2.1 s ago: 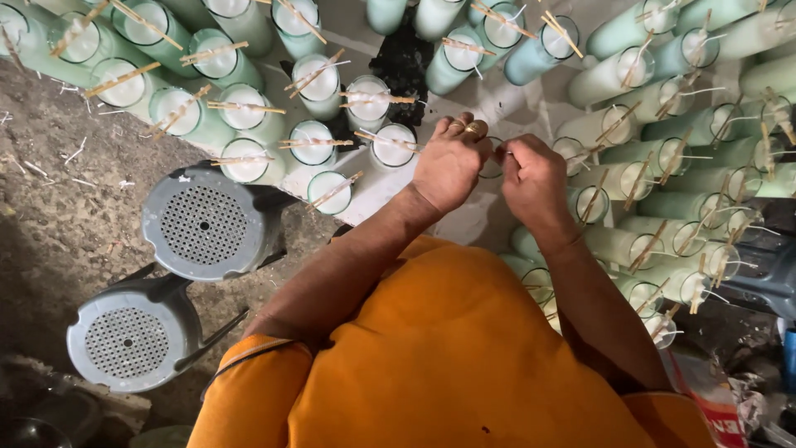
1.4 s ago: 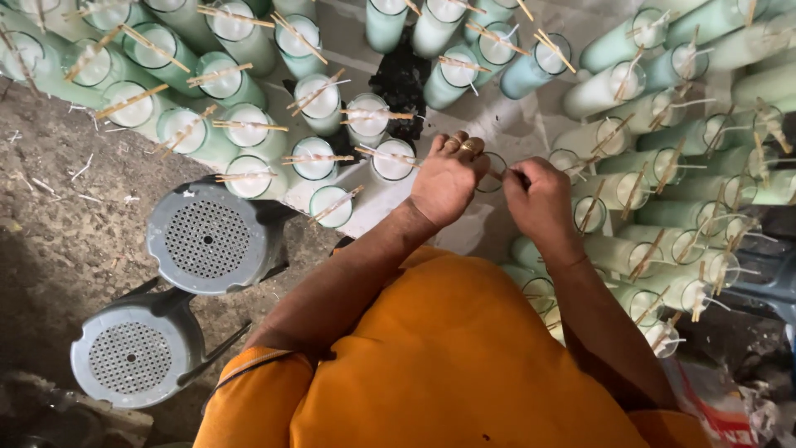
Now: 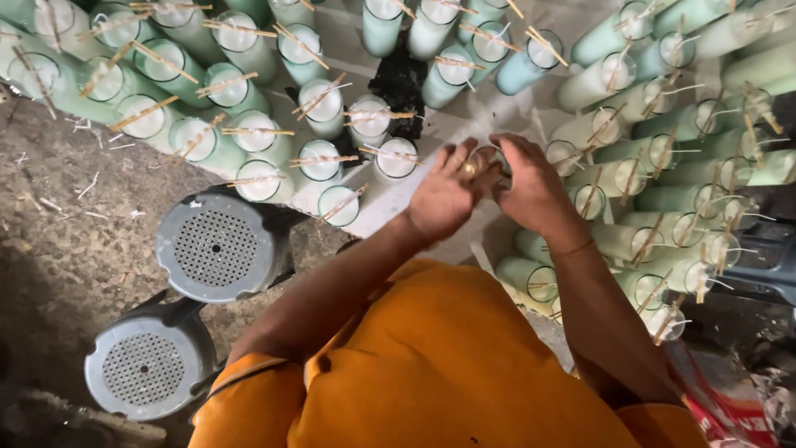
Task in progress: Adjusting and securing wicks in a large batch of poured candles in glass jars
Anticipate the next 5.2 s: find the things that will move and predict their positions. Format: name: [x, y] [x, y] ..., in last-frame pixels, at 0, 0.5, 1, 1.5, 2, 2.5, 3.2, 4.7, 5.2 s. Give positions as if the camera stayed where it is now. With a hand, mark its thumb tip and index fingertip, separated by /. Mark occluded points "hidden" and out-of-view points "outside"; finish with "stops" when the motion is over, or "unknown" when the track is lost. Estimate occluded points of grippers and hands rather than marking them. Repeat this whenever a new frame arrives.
white candle in glass jar: [488, 167] [446, 126] stops
white candle in glass jar: [560, 159] [560, 159] [560, 159] [558, 165] [423, 216] [389, 237] [396, 229] [396, 229] [380, 217]
left hand: [487, 187]/[497, 172] [424, 231]/[427, 232] [471, 224]/[476, 194] [546, 186]/[546, 144] [425, 237]/[409, 194] [402, 266]/[369, 223] [382, 232]/[375, 233] [364, 238]/[368, 237] [382, 253]/[380, 253]
right hand: [497, 184]/[493, 136] [439, 141]/[448, 96] [577, 156]/[602, 135] [586, 211]/[606, 196] [503, 203]/[506, 190] [401, 244]/[394, 238] [400, 225]/[401, 224] [412, 258]/[408, 244] [404, 232]/[392, 229]

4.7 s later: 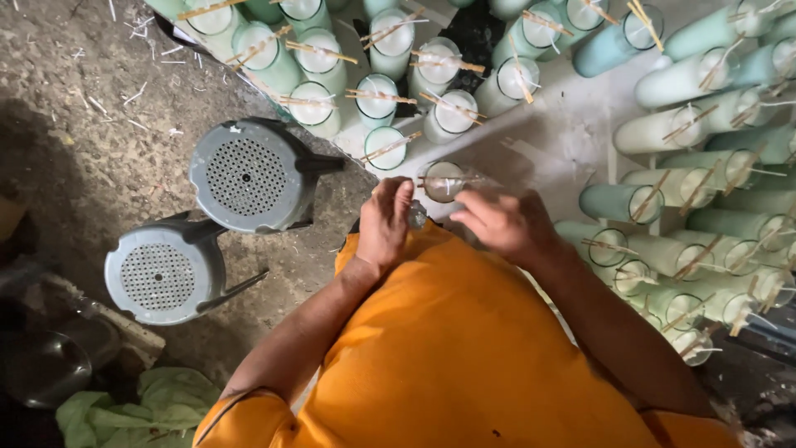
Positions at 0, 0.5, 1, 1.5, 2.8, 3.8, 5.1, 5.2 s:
white candle in glass jar: [442, 185] [429, 170] stops
mint green candle in glass jar: [592, 243] [592, 243] [592, 243] [592, 243] [592, 243] [589, 245] [498, 137] [498, 137]
left hand: [409, 184]/[411, 186] [418, 210]/[416, 210] [525, 234]/[520, 223] [599, 240]/[597, 230] [597, 239]/[593, 229] [503, 234]/[497, 230] [494, 118]/[496, 125] [493, 118]/[496, 124]
right hand: [455, 214]/[454, 198] [450, 189]/[438, 183] [633, 254]/[653, 231] [626, 252]/[633, 257] [629, 250]/[635, 259] [617, 240]/[610, 244] [508, 139]/[523, 139] [504, 140]/[520, 140]

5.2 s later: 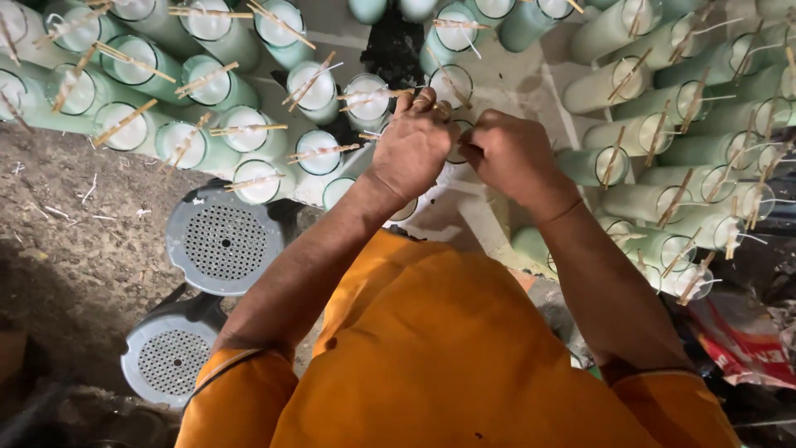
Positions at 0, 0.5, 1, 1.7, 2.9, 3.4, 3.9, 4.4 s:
pale green candle in glass jar: [532, 244] [532, 244] [532, 244] [537, 244] [447, 241] stops
left hand: [443, 138]/[447, 142] [441, 136]/[449, 137] [521, 236]/[519, 237] [558, 277]/[561, 237] [435, 236]/[426, 245] stops
right hand: [460, 153]/[476, 148] [470, 152]/[477, 156] [627, 206]/[632, 191] [632, 268]/[630, 261] [453, 238]/[452, 242] [469, 247]/[465, 253] [458, 233]/[471, 236] [488, 224]/[471, 215]

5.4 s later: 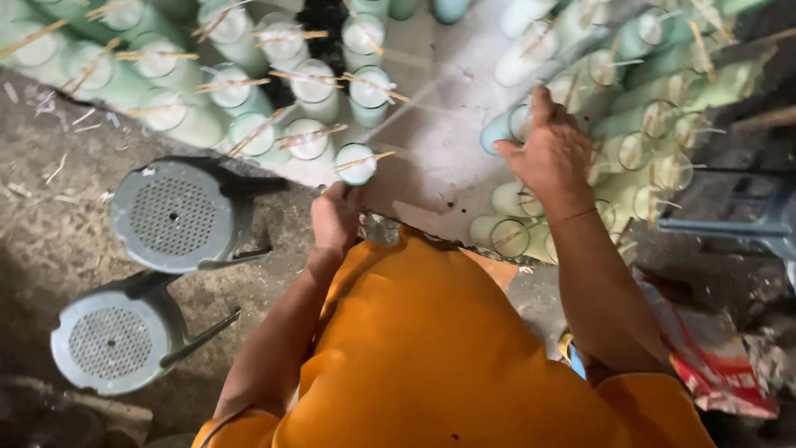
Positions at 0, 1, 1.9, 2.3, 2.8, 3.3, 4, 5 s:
light blue candle in glass jar: [511, 129] [416, 202] stops
left hand: [358, 187]/[354, 193] [419, 229]/[403, 179] [418, 216]/[404, 218] [411, 208]/[402, 219] [410, 209]/[402, 221] [412, 210]/[403, 220] [412, 213]/[407, 214] [412, 212]/[402, 213]
right hand: [499, 145]/[544, 87] [415, 227]/[412, 172] [425, 196]/[428, 200] [429, 191]/[430, 200] [433, 190]/[428, 195] [428, 194]/[434, 197] [416, 188]/[421, 184] [413, 223]/[397, 180]

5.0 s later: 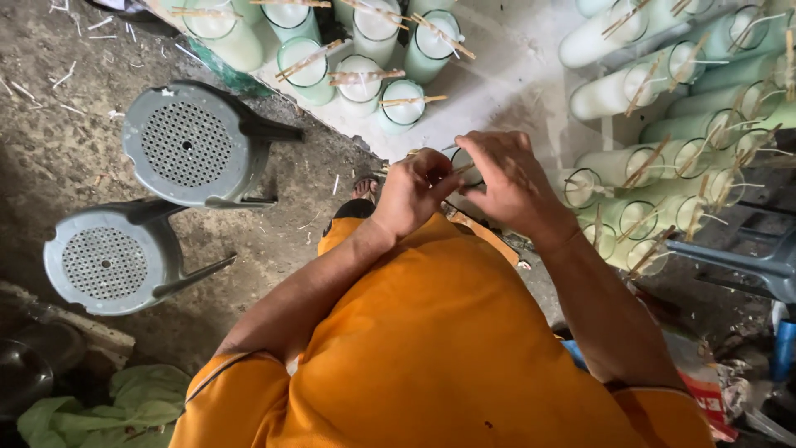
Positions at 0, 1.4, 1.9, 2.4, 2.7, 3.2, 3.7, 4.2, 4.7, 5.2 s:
light blue candle in glass jar: [465, 168] [496, 53] stops
whitish candle in glass jar: hidden [542, 226] [470, 154] [464, 149] [467, 148] [467, 148] [467, 148] [472, 137] [476, 101] [473, 96]
whitish candle in glass jar: [578, 188] [578, 188] [578, 188] [578, 188] [578, 188] [578, 188] [578, 188] [578, 188] [564, 191] [536, 178]
left hand: [461, 177]/[449, 177] [533, 244]/[547, 203] [474, 181]/[472, 133] [458, 150]/[447, 137] [457, 146]/[445, 160] [458, 144]/[447, 157] [459, 146]/[450, 155] [473, 161]/[457, 121] [480, 133]/[456, 93] [485, 188]/[472, 148]
right hand: [458, 189]/[455, 139] [601, 182]/[639, 155] [526, 150]/[533, 126] [472, 150]/[468, 143] [471, 144]/[474, 145] [480, 154]/[479, 154] [474, 146]/[479, 149] [553, 215]/[577, 161] [565, 219]/[579, 164] [524, 197]/[548, 143]

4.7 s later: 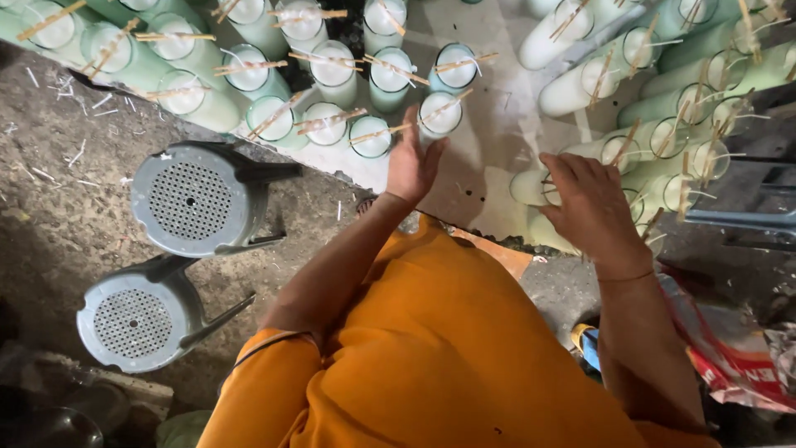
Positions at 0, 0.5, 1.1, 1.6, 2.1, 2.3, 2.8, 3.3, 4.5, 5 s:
whitish candle in glass jar: [537, 188] [504, 181] [509, 179] [507, 177] [507, 177] [510, 178] [506, 180] [404, 185] [381, 173] [381, 173]
pale yellow-green candle in glass jar: [546, 231] [546, 231] [546, 231] [546, 231] [546, 231] [546, 231] [546, 231] [558, 228] [458, 173] [458, 174]
left hand: [449, 145]/[419, 111] [460, 198]/[442, 161] [502, 183]/[501, 181] [500, 180]/[498, 182] [500, 181]/[496, 184] [502, 179]/[502, 182] [512, 203]/[505, 158] [422, 196]/[392, 163] [436, 202]/[433, 191] [452, 172]/[459, 171]
right hand: [545, 215]/[545, 160] [499, 200]/[508, 147] [513, 176]/[519, 163] [514, 169]/[522, 171] [515, 167]/[519, 169] [514, 174]/[519, 167] [577, 234]/[607, 199] [555, 250]/[578, 203] [459, 182]/[467, 167] [462, 169]/[464, 176]

